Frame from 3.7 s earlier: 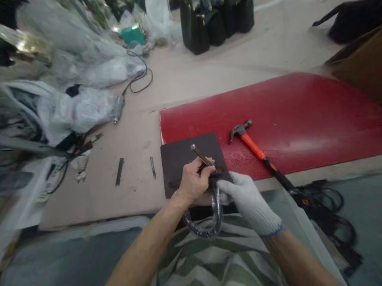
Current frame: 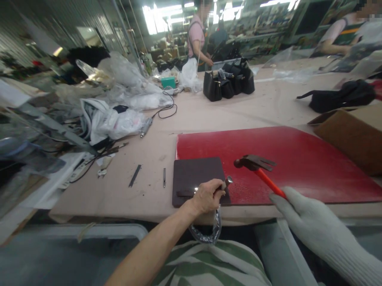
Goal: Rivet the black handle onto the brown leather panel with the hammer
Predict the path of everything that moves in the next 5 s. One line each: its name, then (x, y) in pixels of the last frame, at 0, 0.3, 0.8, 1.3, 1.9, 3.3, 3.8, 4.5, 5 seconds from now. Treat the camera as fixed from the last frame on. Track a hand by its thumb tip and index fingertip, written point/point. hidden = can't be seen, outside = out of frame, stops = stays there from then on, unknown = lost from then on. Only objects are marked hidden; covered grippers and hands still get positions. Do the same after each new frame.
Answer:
claw hammer with orange and black handle: (276, 189) (244, 173) stops
silver two-prong punch: (226, 185) (225, 184) (168, 158) (154, 176) stops
left hand: (222, 192)/(226, 191) (224, 192)/(224, 192) (176, 165)/(177, 170) (173, 189)/(176, 185) (173, 198)/(182, 200) (185, 204)/(189, 186) (161, 175)/(159, 176) (162, 175)/(160, 178) (141, 173)/(140, 175)
right hand: (270, 192)/(274, 199) (243, 178)/(243, 171) (220, 191)/(217, 182) (220, 190)/(211, 185) (224, 195)/(213, 198) (211, 197)/(208, 180) stops

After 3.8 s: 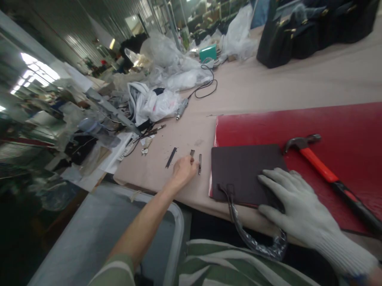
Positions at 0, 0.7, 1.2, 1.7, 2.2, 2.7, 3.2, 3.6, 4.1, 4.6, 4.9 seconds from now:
flat black punch: (171, 157) (171, 157) (171, 154) (171, 156) (175, 151) (230, 170) (236, 178) (237, 180) (238, 180) (244, 184) (244, 184)
left hand: (196, 162)/(194, 163) (197, 162)/(195, 165) (176, 158)/(175, 159) (171, 159)/(167, 160) (181, 152)/(177, 155) (236, 175)/(228, 169) (241, 182)/(236, 178) (241, 184)/(239, 181) (241, 184)/(245, 183) (246, 189)/(249, 186) (246, 189)/(249, 186)

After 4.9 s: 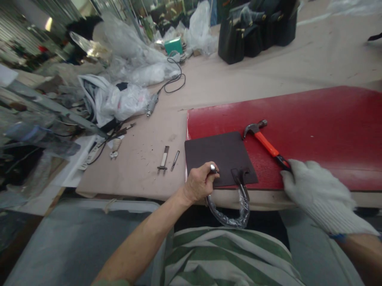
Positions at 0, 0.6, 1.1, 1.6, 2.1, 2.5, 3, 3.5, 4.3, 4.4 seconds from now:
claw hammer with orange and black handle: (279, 158) (288, 173) (272, 168) (262, 165) (255, 163) (256, 164) stops
flat black punch: (214, 169) (215, 168) (214, 168) (216, 167) (213, 170) (214, 179) (206, 167) (215, 167) (218, 167) (218, 168)
right hand: (286, 167)/(292, 170) (282, 180)/(275, 183) unknown

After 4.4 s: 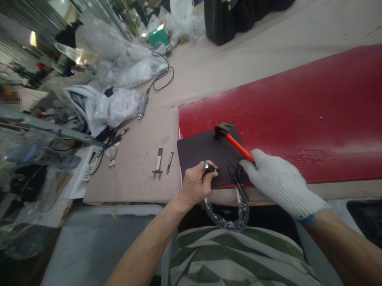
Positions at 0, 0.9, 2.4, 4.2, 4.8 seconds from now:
claw hammer with orange and black handle: (252, 160) (253, 159) (252, 160) (300, 203) (252, 158)
flat black punch: (210, 168) (185, 161) (209, 168) (213, 172) (188, 157)
left hand: (214, 171)/(218, 169) (193, 161)/(191, 159) (212, 170)/(215, 169) (216, 172)/(219, 170) (192, 157)/(194, 157)
right hand: (245, 162)/(252, 166) (244, 161)/(252, 165) (245, 161)/(252, 165) (287, 206)/(303, 210) (241, 160)/(249, 165)

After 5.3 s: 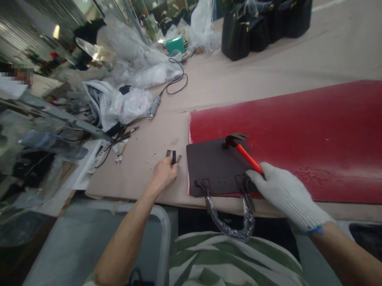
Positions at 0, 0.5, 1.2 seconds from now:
flat black punch: (174, 158) (168, 148) (166, 149)
left hand: (176, 163)/(174, 167) (170, 153)/(170, 153) (183, 157)/(181, 161)

